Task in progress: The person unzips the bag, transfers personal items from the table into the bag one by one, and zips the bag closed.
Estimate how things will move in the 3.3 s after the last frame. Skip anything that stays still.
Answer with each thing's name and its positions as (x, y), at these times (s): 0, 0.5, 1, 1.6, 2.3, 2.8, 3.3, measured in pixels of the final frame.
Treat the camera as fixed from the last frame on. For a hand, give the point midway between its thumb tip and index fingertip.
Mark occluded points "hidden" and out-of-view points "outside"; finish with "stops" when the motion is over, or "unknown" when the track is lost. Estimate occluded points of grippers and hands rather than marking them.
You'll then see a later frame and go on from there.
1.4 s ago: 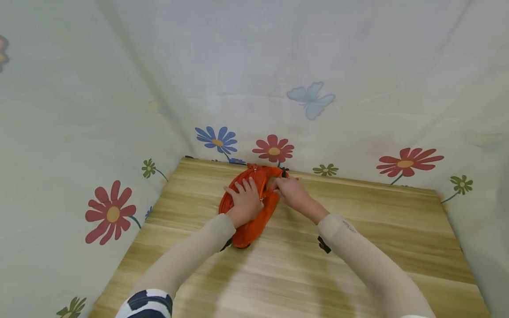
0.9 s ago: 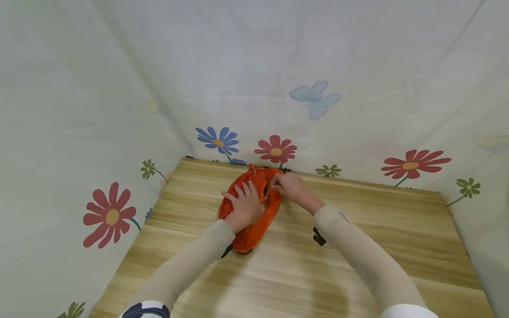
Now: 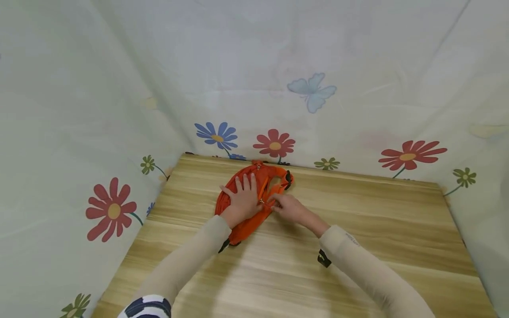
right hand: (264, 206) (257, 209) (250, 212) (253, 211) (262, 202) (270, 190) unknown

